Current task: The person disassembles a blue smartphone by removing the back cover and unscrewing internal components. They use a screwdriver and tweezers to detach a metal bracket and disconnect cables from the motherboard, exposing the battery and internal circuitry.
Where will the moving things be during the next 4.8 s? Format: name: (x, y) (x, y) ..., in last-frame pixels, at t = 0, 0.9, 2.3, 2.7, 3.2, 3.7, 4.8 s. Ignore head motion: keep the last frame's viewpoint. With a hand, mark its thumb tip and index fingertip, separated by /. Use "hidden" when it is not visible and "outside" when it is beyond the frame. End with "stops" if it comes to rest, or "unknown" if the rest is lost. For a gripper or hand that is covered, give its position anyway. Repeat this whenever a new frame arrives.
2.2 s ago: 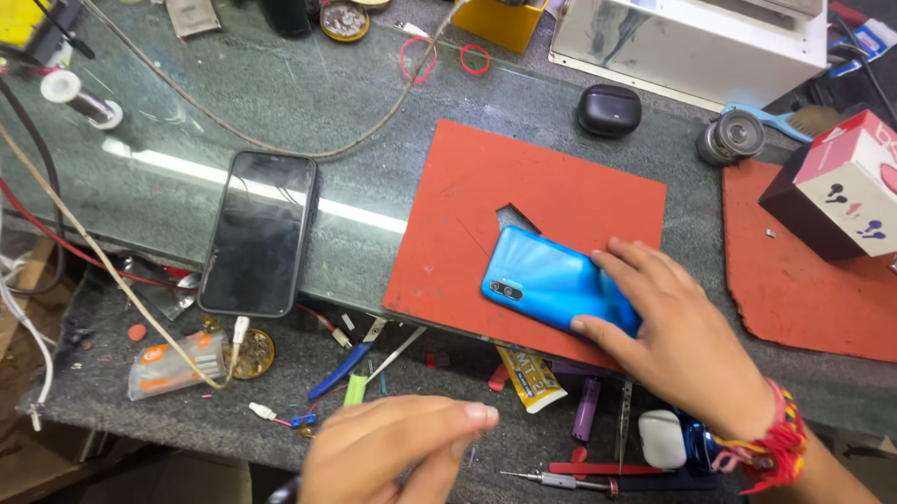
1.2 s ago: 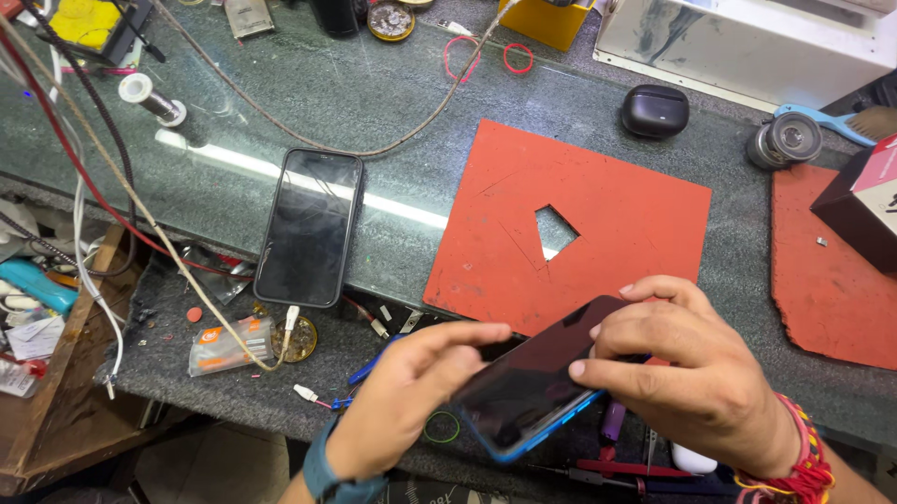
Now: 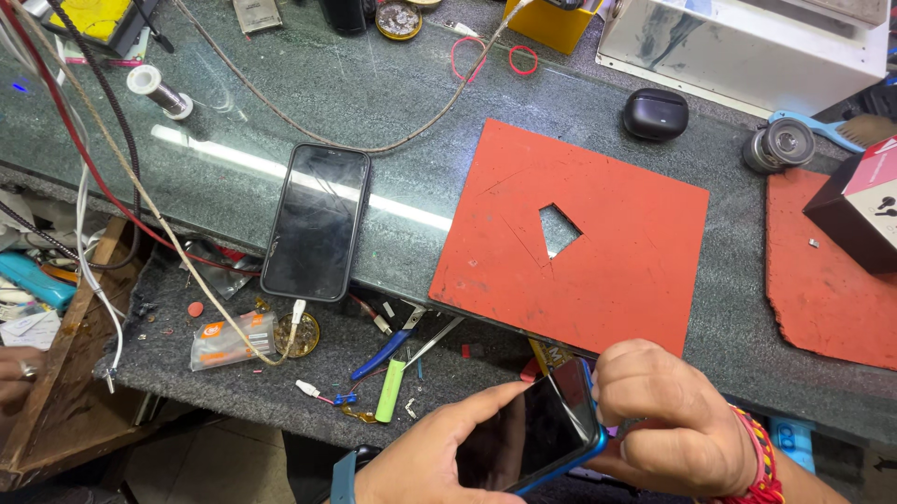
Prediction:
blue smartphone (body with battery): (533, 437) (554, 438) (507, 463) (492, 464) (485, 435) (534, 452) (522, 446)
blue phone back cover: hidden hidden (510, 462) (492, 464) (485, 437) (552, 452) (544, 455)
left hand: (519, 501)/(537, 385) (508, 490)/(539, 423) (470, 469)/(557, 428) (408, 399)/(526, 404) (368, 418)/(485, 386) outside/(523, 407) outside/(505, 399)
right hand: (565, 454)/(632, 443) (602, 458)/(655, 443) (528, 462)/(555, 401) (515, 459)/(541, 398) (547, 442)/(545, 401) (557, 448)/(601, 417) (549, 450)/(577, 433)

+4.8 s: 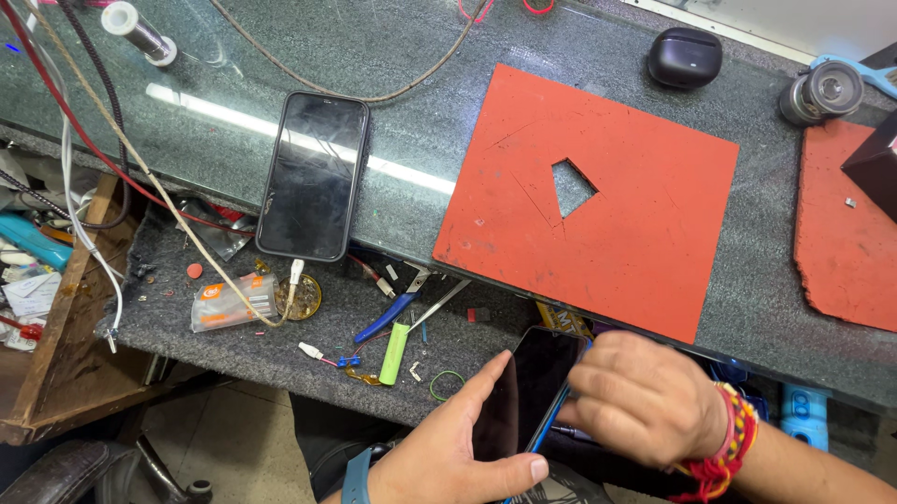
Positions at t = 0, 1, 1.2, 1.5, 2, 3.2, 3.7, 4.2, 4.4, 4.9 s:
blue smartphone (body with battery): (530, 403) (540, 420) (549, 413) (515, 433) (524, 433) (481, 361) (485, 366) (486, 370) (484, 369) (486, 387)
blue phone back cover: (552, 412) (562, 425) (553, 412) (517, 437) (526, 434) (522, 347) (573, 344) (605, 315) (630, 293) (651, 239)
left hand: (536, 468)/(514, 359) (505, 493)/(524, 381) (497, 484)/(555, 392) (509, 407)/(564, 416) (494, 432)/(552, 408) (399, 332)/(514, 294) (405, 326)/(520, 314) (404, 326)/(523, 297) (405, 324)/(522, 299) (413, 330)/(531, 318)
right hand: (558, 411)/(588, 396) (571, 409)/(635, 378) (570, 411)/(632, 371) (558, 417)/(608, 373) (550, 431)/(602, 378) (542, 453)/(540, 355) (633, 418)/(586, 341) (694, 346)/(603, 317) (724, 319)/(628, 289) (727, 258)/(731, 227)

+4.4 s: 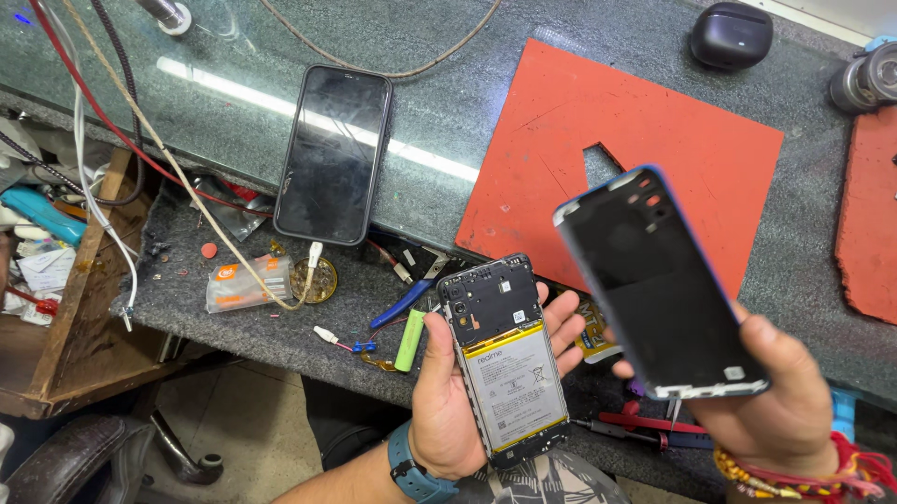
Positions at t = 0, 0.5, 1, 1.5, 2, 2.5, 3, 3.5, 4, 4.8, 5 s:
blue smartphone (body with battery): (505, 360) (506, 378) (497, 361) (557, 262) (590, 231) stops
blue phone back cover: (659, 284) (678, 228) (687, 137) stops
small precision screwdriver: (619, 431) (619, 431) (619, 431) (619, 431) (619, 431) (605, 423) (601, 405) (585, 266) (554, 252) hidden hidden
left hand: (420, 310)/(541, 287) (428, 316)/(550, 307) (431, 334)/(528, 289) (457, 335)/(476, 246) (480, 327)/(481, 281) (510, 296)/(490, 226) (504, 306)/(496, 247) (503, 299)/(483, 230) stops
right hand: (757, 314)/(652, 279) (761, 250)/(765, 217) (582, 408)/(607, 323) (578, 337)/(604, 236) (616, 336)/(618, 302) (628, 443)/(621, 423) (639, 425)/(619, 394) (597, 292)/(608, 254) (562, 280)/(574, 242) (569, 288)/(574, 262) (570, 283)/(554, 265)

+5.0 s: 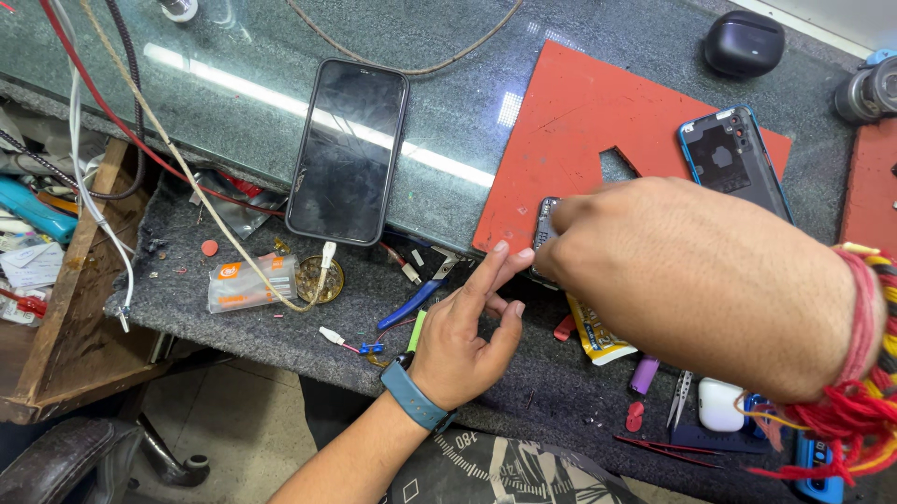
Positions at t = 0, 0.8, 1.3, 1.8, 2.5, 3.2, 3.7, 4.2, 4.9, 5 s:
blue smartphone (body with battery): (545, 227) (545, 227) (545, 227) (545, 227) (545, 227) (545, 227) (620, 253) (589, 313) (534, 430) (533, 431)
small precision screwdriver: hidden hidden hidden hidden (621, 189) (618, 265) (647, 271) (625, 327) (592, 413) (591, 412)
left hand: (516, 309)/(502, 238) (512, 309)/(496, 236) (513, 308)/(496, 236) (510, 309)/(494, 238) (510, 309)/(500, 241) (512, 308)/(506, 249) (501, 307)/(507, 274) (548, 364)/(547, 290) (485, 342)/(574, 372) (485, 343)/(573, 374)
right hand: (599, 293)/(581, 275) (596, 303)/(566, 253) (595, 308)/(574, 258) (591, 296)/(585, 268) (667, 212)/(627, 179) (619, 287)/(604, 234) (620, 316)/(614, 203) (561, 379)/(606, 275) (562, 407)/(552, 335) (564, 409)/(555, 337)

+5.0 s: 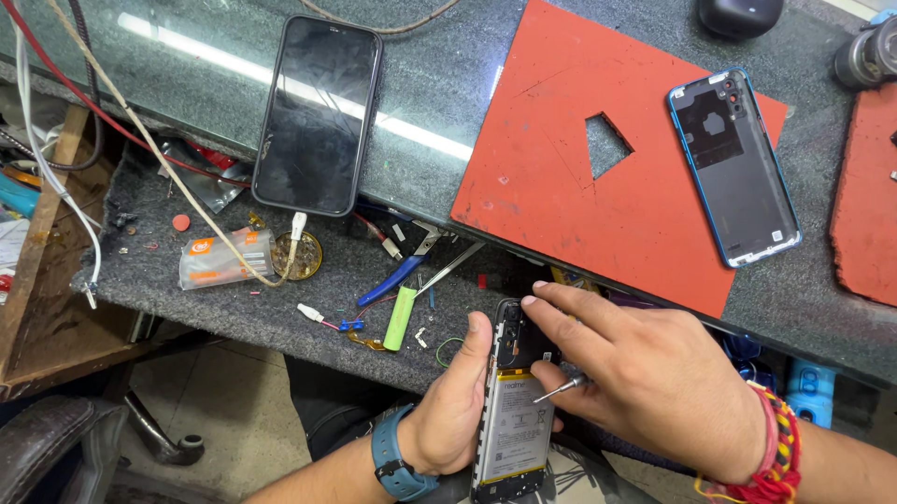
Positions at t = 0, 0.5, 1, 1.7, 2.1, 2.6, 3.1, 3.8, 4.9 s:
blue smartphone (body with battery): (514, 403) (492, 396) stops
small precision screwdriver: (572, 384) (560, 361) (543, 349) (527, 349) (520, 347) (524, 343) (520, 347) (516, 345) (566, 212)
left hand: (469, 317)/(559, 346) (447, 312)/(514, 289) (450, 316)/(506, 285) (458, 323)/(517, 305) (456, 321)/(513, 302) (450, 321)/(513, 308) (452, 320)/(515, 305) (453, 320)/(508, 290) (456, 320)/(511, 284)
right hand: (546, 381)/(537, 309) (596, 400)/(581, 358) (563, 384)/(566, 361) (560, 390)/(547, 349) (554, 381)/(539, 340) (538, 369)/(533, 332) (551, 379)/(531, 323) (555, 384)/(526, 330) (609, 246)/(569, 207)

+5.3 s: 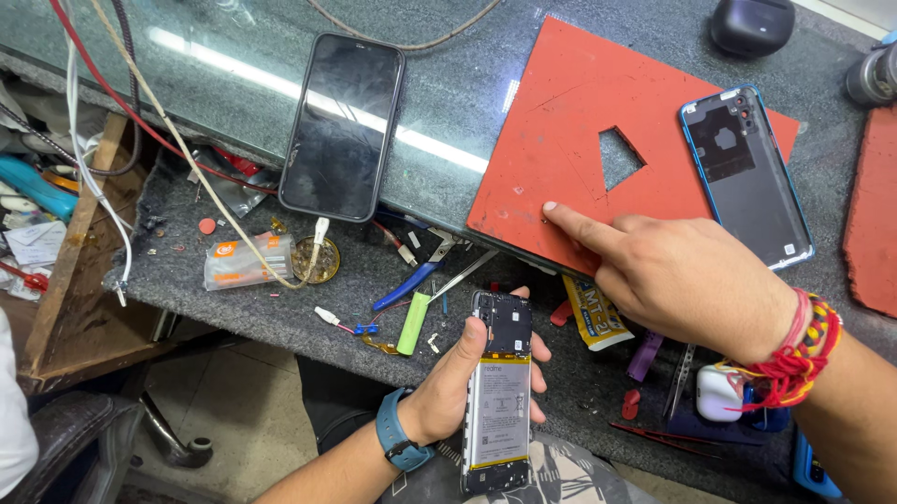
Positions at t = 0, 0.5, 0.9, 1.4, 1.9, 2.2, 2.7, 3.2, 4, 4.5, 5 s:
small precision screwdriver: (574, 262) (568, 314) (553, 335) (562, 351) (542, 351) (541, 354) (534, 347) (540, 346) (547, 347) (577, 333) (534, 335)
left hand: (466, 317)/(521, 293) (456, 316)/(519, 288) (443, 315)/(525, 289) (446, 313)/(518, 288) (450, 317)/(507, 285) (460, 324)/(507, 291) (462, 317)/(517, 302) (453, 312)/(531, 335) (454, 316)/(511, 287) (451, 315)/(520, 302) (444, 311)/(510, 287)
right hand: (604, 268)/(553, 202) (582, 339)/(579, 296) (573, 355)/(562, 326) (590, 380)/(585, 353) (569, 378)/(564, 352) (587, 380)/(557, 344) (572, 373)/(555, 343) (568, 377)/(557, 342) (577, 379)/(561, 331) (610, 366)/(589, 332) (534, 366)/(527, 323)

